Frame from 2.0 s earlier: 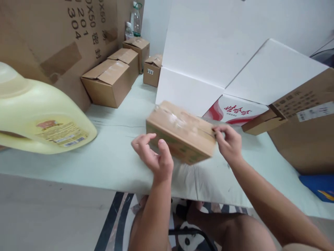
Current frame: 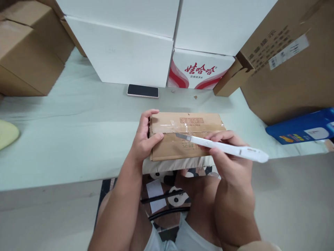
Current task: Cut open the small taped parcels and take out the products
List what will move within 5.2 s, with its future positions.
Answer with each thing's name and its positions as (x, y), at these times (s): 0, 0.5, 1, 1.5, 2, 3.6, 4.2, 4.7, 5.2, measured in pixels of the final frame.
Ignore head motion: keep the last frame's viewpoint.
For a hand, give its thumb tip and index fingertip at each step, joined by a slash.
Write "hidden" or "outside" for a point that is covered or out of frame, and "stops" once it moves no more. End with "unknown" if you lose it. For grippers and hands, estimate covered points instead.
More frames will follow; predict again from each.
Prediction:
cardboard parcel with green print: (187, 135) (188, 136) (184, 134) (184, 134) (186, 140) (186, 138) (182, 132) (178, 133) (107, 114)
white utility knife: (224, 147) (217, 147) (245, 149) (218, 130) (208, 123) stops
light blue product box: hidden hidden hidden hidden (190, 137) (176, 132) (184, 119) (190, 112) (186, 112)
left hand: (163, 134)/(158, 112) (161, 133)/(159, 114) (162, 131)/(157, 112) (153, 122)/(148, 110) unknown
right hand: (208, 147)/(212, 144) (195, 140)/(198, 140) (228, 135)/(222, 138) (213, 125)/(211, 125) (239, 153)/(223, 136) (184, 132)/(175, 138) (200, 133)/(207, 133) (196, 135)/(182, 89) unknown

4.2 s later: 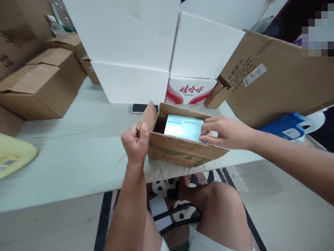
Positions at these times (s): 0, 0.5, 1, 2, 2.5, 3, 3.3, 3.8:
cardboard parcel with green print: (183, 139) (179, 141) (118, 129) (121, 122) stops
light blue product box: (184, 128) (187, 122) (185, 122) (183, 123) (190, 114) (187, 83) (219, 114) (226, 110)
left hand: (144, 124)/(139, 139) (139, 124)/(132, 141) (38, 150)/(44, 168) (168, 128)/(169, 128) (183, 126)/(177, 118) (181, 101)/(177, 94) (200, 137)/(197, 136) (195, 146)/(192, 150)
right hand: (197, 137)/(202, 137) (195, 138)/(181, 106) unknown

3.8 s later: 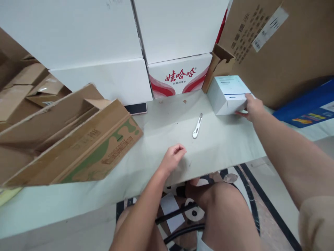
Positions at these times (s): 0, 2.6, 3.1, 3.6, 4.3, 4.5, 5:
cardboard parcel with green print: (73, 143) (254, 98) (228, 72) (226, 67) stops
light blue product box: (230, 94) (213, 77) hidden hidden hidden hidden hidden
small cardboard parcel with white label: (50, 92) (50, 92) (50, 92) (50, 92) (27, 108) (42, 106) (32, 128)
left hand: (187, 151)/(184, 155) (174, 156)/(165, 161) (175, 147)/(167, 152) (172, 144)/(163, 151) (119, 161)/(106, 174) (112, 162)/(97, 173) (85, 157)/(85, 172)
right hand: (243, 96)/(245, 97) (292, 115)/(284, 108) (260, 71)/(243, 81) unknown

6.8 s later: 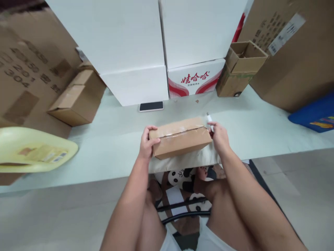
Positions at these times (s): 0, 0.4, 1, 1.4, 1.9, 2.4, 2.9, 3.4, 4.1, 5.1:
white utility knife: (210, 123) (221, 143) (197, 140) (229, 120) hidden hidden hidden hidden (200, 131) (200, 131)
small cardboard parcel with white label: (181, 138) (182, 136) (180, 136) (180, 138) (178, 137) (176, 141) (175, 142) (171, 146) (122, 135) (130, 126)
white Super Meal box: hidden hidden hidden (171, 128) (171, 128) (171, 128) (171, 128) (170, 139) (205, 113) (177, 125)
left hand: (159, 139)/(154, 130) (162, 137)/(157, 129) (162, 138)/(159, 128) (158, 136)/(155, 126) (154, 133)/(146, 124) (146, 131)/(157, 140) (145, 138)/(149, 148) (134, 143)/(148, 149) (105, 135)/(120, 135) (172, 137)/(162, 128)
right hand: (213, 125)/(209, 124) (226, 142)/(208, 143) (191, 140)/(193, 144) (234, 120)/(230, 124) (210, 127)/(206, 133) (212, 134)/(193, 142) (215, 132)/(216, 137) (182, 142)/(169, 128) (210, 128)/(220, 120) (177, 156)/(171, 143)

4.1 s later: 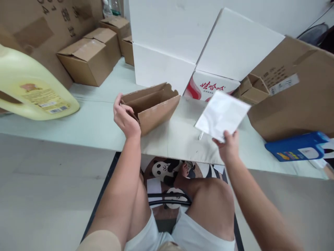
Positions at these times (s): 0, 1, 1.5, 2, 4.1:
small cardboard parcel with white label: (150, 109) (159, 103) stops
white Super Meal box: (222, 116) (195, 118) (207, 114) (224, 76) (241, 97)
left hand: (148, 101)/(153, 107) (188, 127)/(178, 117) (197, 122)/(190, 112) (199, 94)/(196, 74) (183, 141)/(184, 134)
right hand: (224, 129)/(230, 126) (185, 145)/(182, 132) (205, 126)/(206, 121) (224, 97)/(222, 93) (214, 97)/(213, 94)

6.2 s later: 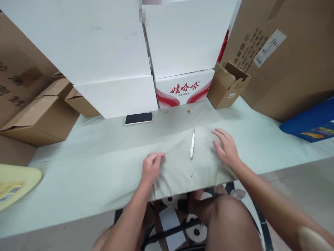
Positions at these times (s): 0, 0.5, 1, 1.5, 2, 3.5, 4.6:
white utility knife: (192, 144) (192, 144) (192, 144) (192, 144) (192, 144) (192, 144) (181, 183)
plain taped cardboard parcel: (39, 121) (39, 121) (39, 121) (31, 130) (10, 152) (152, 154) (170, 152)
left hand: (160, 155)/(166, 157) (114, 162)/(120, 161) (78, 175)/(75, 174) (72, 181)/(66, 181) (75, 176)/(67, 178) (123, 162)/(116, 142) (142, 166)/(139, 153)
right hand: (214, 140)/(209, 133) (202, 158)/(202, 150) (28, 141)/(25, 136) (44, 144)/(39, 128) (93, 149)/(91, 133) (193, 149)/(191, 135) (177, 192)/(169, 182)

